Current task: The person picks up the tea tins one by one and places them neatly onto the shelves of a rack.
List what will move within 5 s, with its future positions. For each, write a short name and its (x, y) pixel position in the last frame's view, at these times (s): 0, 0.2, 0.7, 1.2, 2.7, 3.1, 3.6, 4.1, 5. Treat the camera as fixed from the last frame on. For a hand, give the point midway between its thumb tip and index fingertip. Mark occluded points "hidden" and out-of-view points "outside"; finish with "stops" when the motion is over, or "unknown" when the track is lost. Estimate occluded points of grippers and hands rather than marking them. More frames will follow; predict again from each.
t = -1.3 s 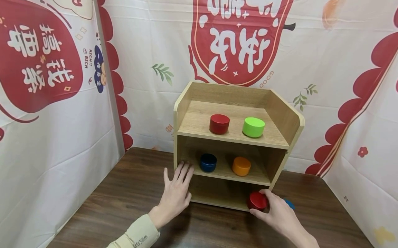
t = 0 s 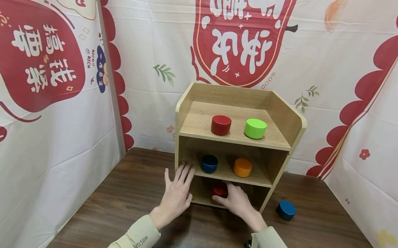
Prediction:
red round tea tin: (220, 192) (215, 190) (208, 190) (206, 191) stops
right hand: (223, 188) (219, 187) (213, 188) (211, 191) (283, 199) (291, 203) (290, 207) (289, 208) (283, 207)

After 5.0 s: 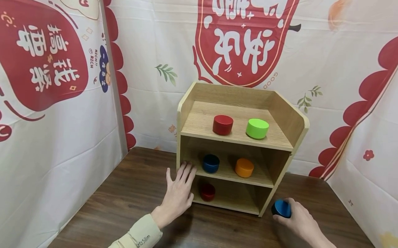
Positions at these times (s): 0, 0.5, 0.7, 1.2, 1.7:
blue round tea tin: (282, 209) (266, 214) (257, 210) (242, 200) (236, 196)
right hand: (285, 208) (269, 213) (260, 210) (246, 200) (240, 194)

